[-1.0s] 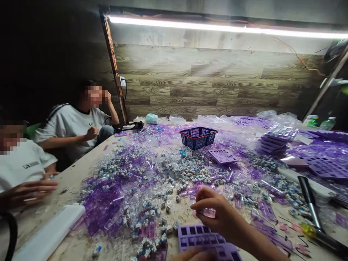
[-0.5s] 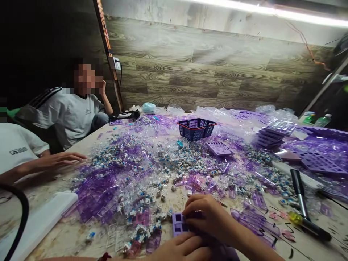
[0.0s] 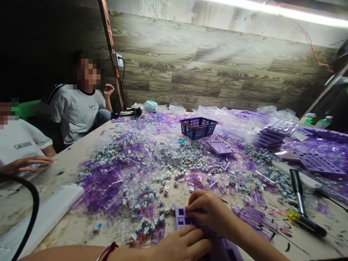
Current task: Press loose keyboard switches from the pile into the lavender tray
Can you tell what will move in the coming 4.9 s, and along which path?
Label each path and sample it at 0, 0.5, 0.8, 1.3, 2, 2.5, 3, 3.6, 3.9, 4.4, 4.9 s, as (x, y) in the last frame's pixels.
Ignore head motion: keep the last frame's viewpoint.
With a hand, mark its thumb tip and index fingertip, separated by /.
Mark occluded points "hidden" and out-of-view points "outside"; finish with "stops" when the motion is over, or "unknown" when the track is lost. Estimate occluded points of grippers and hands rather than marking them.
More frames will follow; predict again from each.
blue and white keyboard switch: hidden hidden hidden (194, 194) (191, 210) stops
left hand: outside/(220, 253) outside/(217, 242) outside outside stops
right hand: (189, 213)/(183, 215) (184, 207)/(173, 197) (178, 206)/(168, 201) (196, 196)/(189, 192) (200, 211)/(194, 215) (198, 213)/(193, 213) (201, 208)/(196, 215) (200, 209)/(192, 207) (198, 210)/(191, 211) (199, 215)/(193, 213) (200, 213)/(192, 213)

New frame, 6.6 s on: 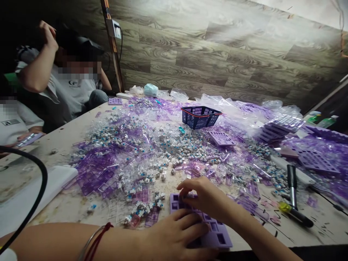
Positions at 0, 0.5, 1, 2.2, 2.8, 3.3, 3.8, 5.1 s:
blue and white keyboard switch: (181, 196) (189, 198) (191, 198) hidden hidden hidden hidden hidden
blue and white keyboard switch: hidden hidden (180, 164) (185, 198) (186, 198) (186, 197) (188, 196) hidden
right hand: (187, 198)/(176, 193) (188, 200)/(176, 193) (183, 166)/(177, 162) (191, 202)/(183, 197) (190, 199)/(184, 197) (190, 199)/(183, 195) (192, 199)/(181, 196) (187, 197)/(185, 206)

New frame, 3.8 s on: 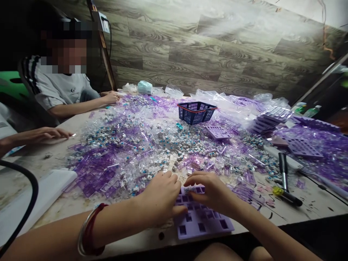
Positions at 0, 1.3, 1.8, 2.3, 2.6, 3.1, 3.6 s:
lavender slotted tray: (202, 212) (200, 212) (198, 211) (207, 220) (210, 223) (210, 224) (209, 228)
clear plastic switch housing: (192, 189) hidden hidden (193, 196) (196, 201) hidden hidden
blue and white keyboard switch: (190, 188) hidden hidden (195, 196) (198, 201) hidden hidden
left hand: (186, 209)/(177, 191) (186, 223)/(179, 194) (184, 194)/(180, 190) (187, 201)/(184, 195) (201, 211)/(195, 207) (208, 231)/(200, 224) (209, 232)/(193, 231)
right hand: (194, 191)/(184, 189) (190, 190)/(189, 198) (190, 189)/(192, 198) (198, 203)/(191, 194) (205, 207)/(200, 200) (214, 232)/(221, 221) (205, 237)/(222, 225)

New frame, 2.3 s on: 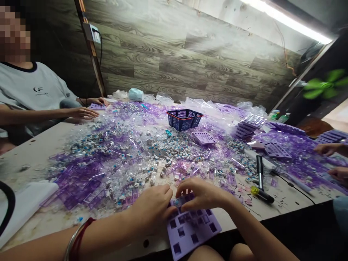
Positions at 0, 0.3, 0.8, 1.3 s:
left hand: (173, 207)/(170, 201) (184, 215)/(180, 212) (188, 233)/(183, 227) (188, 234)/(175, 235)
right hand: (183, 208)/(177, 200) (188, 211)/(183, 205) (194, 233)/(201, 223) (186, 239)/(202, 226)

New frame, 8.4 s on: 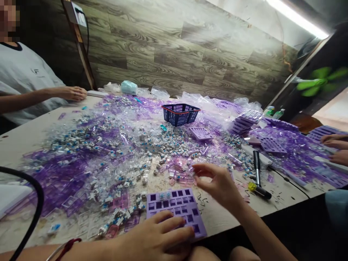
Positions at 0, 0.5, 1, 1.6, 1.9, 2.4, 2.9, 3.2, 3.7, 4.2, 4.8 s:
clear plastic cover: (195, 174) (175, 192) (174, 193) hidden hidden hidden hidden hidden hidden hidden hidden
clear plastic cover: hidden hidden hidden (208, 172) (199, 177) (181, 191) (174, 193) (173, 192) (171, 194) (169, 194) (169, 195)
left hand: outside/(192, 251) outside/(188, 253) outside/(191, 251) outside/(193, 250) (183, 259)/(193, 249) (183, 260)/(191, 251) outside/(191, 250) outside/(191, 248) outside/(189, 252) (185, 260)/(189, 251) (182, 257)/(189, 249)
right hand: (198, 176)/(194, 166) (178, 196)/(173, 194) (177, 195)/(172, 196) (215, 175)/(206, 170) (205, 179)/(199, 175) (187, 194)/(180, 191) (177, 196)/(172, 191) (176, 196)/(173, 190) (176, 197)/(171, 193) (175, 196)/(174, 202) (175, 197)/(174, 194)

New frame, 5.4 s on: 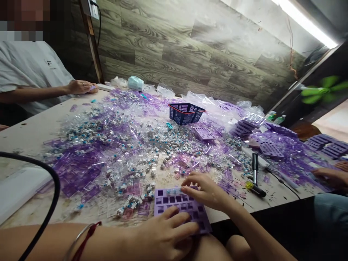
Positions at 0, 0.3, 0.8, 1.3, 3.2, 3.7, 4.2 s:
lavender slotted tray: (181, 212) (185, 213) (190, 211) (190, 211) hidden hidden (187, 207)
left hand: (189, 250)/(191, 245) (191, 249)/(196, 248) (180, 199)/(181, 174) (176, 194)/(183, 189) unknown
right hand: (181, 187)/(184, 192) (179, 188)/(197, 196) (187, 193)/(192, 199) (195, 168)/(191, 167) unknown

